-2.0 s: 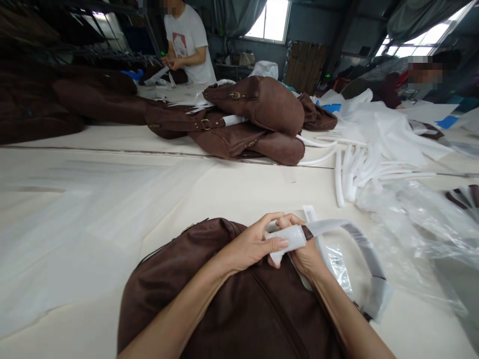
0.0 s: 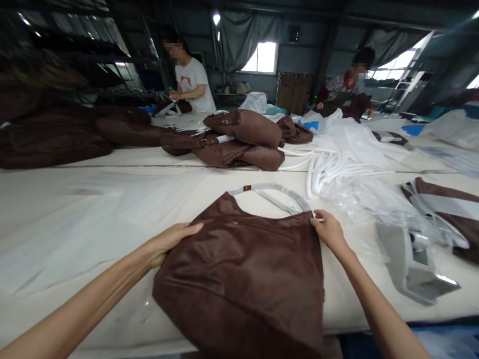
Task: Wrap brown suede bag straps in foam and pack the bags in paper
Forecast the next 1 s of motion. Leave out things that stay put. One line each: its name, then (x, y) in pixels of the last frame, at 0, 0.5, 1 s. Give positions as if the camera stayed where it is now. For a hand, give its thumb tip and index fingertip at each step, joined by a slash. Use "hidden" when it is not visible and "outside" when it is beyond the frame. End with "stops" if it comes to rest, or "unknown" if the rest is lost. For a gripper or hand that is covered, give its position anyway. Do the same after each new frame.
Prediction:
brown suede shoulder bag: (247, 274) (260, 286) (267, 264)
left hand: (209, 228)/(212, 232) (210, 248)/(216, 248) (200, 251)/(204, 241)
right hand: (306, 217)/(308, 214) (273, 215)/(274, 208) (312, 235)/(313, 224)

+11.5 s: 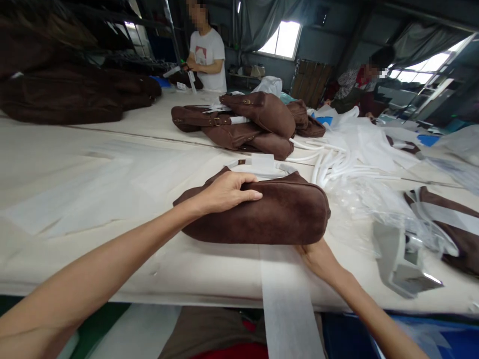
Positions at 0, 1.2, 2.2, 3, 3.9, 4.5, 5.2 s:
brown suede shoulder bag: (258, 209) (262, 218) (269, 220) (268, 222) (255, 210) (258, 213) (258, 207)
long white paper strip: (288, 299) (288, 299) (288, 299) (288, 299) (288, 299) (288, 299) (260, 154)
left hand: (261, 195)/(252, 197) (235, 235)/(243, 214) (221, 232)/(221, 233) (196, 234)/(208, 238) (261, 247)/(272, 224) (267, 215)/(272, 197) (264, 216)/(270, 199)

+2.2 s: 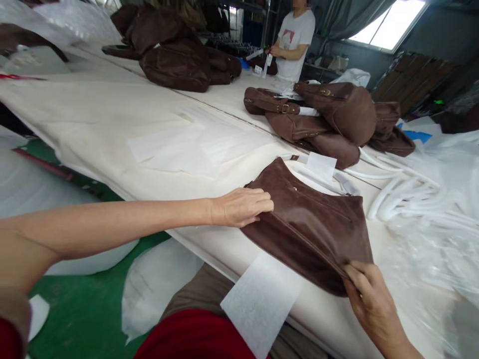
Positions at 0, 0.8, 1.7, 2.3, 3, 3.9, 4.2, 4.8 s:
brown suede shoulder bag: (311, 227) (307, 228) (298, 210) (298, 214) (299, 207) (302, 222) (300, 224) (302, 229)
long white paper strip: (263, 299) (263, 299) (263, 299) (263, 299) (319, 155) (325, 183) (319, 199) (317, 205)
left hand: (259, 217)/(259, 217) (237, 208)/(245, 216) (291, 249)/(311, 232) (308, 220)/(321, 203) (303, 220)/(317, 206) (307, 219)/(318, 204) (301, 210)/(310, 192) (294, 216)/(306, 217)
right hand: (347, 275)/(339, 267) (351, 284)/(338, 265) (323, 245)/(323, 219) (308, 239)/(309, 217) (320, 163)/(321, 167) (326, 197)/(316, 189) (318, 219)/(310, 206) (310, 233)/(303, 213)

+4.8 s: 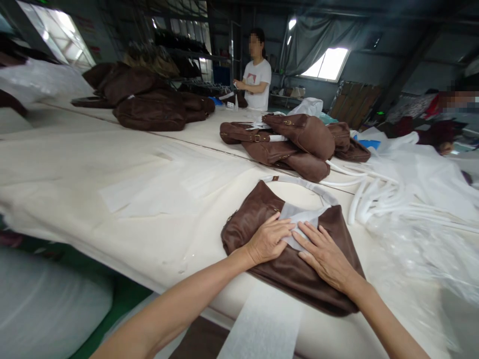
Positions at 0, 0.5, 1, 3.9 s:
brown suede shoulder bag: (293, 251) (299, 254) (280, 238) (313, 248)
left hand: (283, 239)/(295, 238) (286, 292)/(295, 248) (277, 272)/(297, 244) unknown
right hand: (301, 253)/(291, 234) (315, 285)/(304, 260) (369, 265)/(356, 257) (274, 263)/(269, 260)

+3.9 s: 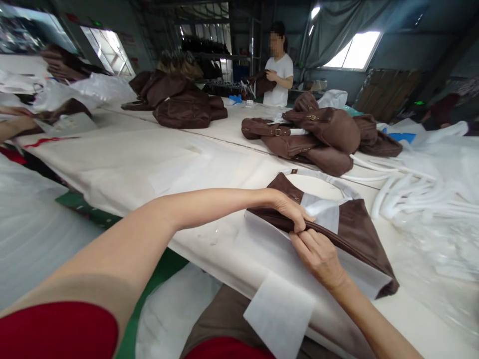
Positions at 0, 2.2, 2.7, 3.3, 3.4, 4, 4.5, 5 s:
brown suede shoulder bag: (333, 229) (326, 227) (311, 214) (303, 215) (303, 213) (312, 216) (322, 220) (323, 219)
wide white paper sheet: (314, 257) (302, 260) (303, 252) (315, 257) stops
white foam tube: hidden hidden hidden (388, 180) (387, 178) (392, 126) (276, 261) (306, 248)
right hand: (295, 240)/(290, 238) (295, 277)/(299, 253) (295, 265)/(302, 241) (391, 205)/(383, 207) (377, 193)/(376, 193) (409, 202)/(402, 195) (345, 309)/(323, 286) (357, 282)/(340, 262)

